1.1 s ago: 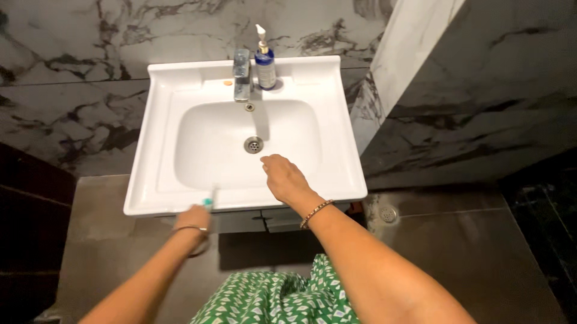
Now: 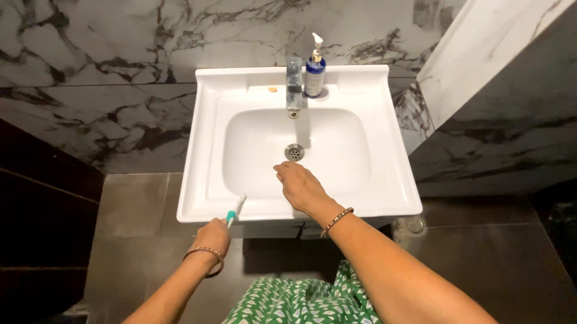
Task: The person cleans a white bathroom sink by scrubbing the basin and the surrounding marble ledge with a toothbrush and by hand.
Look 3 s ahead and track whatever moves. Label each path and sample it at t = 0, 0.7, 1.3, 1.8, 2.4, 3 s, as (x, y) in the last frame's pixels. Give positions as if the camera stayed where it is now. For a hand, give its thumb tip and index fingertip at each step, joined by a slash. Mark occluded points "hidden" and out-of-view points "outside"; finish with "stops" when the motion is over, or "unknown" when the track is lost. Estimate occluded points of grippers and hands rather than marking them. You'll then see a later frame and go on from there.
teal and white toothbrush: (232, 214) (204, 213) (198, 209) (202, 206) (213, 203) (190, 208)
left hand: (221, 219)/(218, 228) (198, 219)/(195, 227) (193, 215)/(188, 218) (197, 212)/(194, 219) (207, 210)/(204, 219) (184, 219)/(182, 226)
right hand: (281, 176)/(277, 170) (253, 174)/(246, 169) (257, 173)/(251, 169) (253, 175)/(247, 170) (239, 185)/(234, 181) (228, 194)/(221, 187)

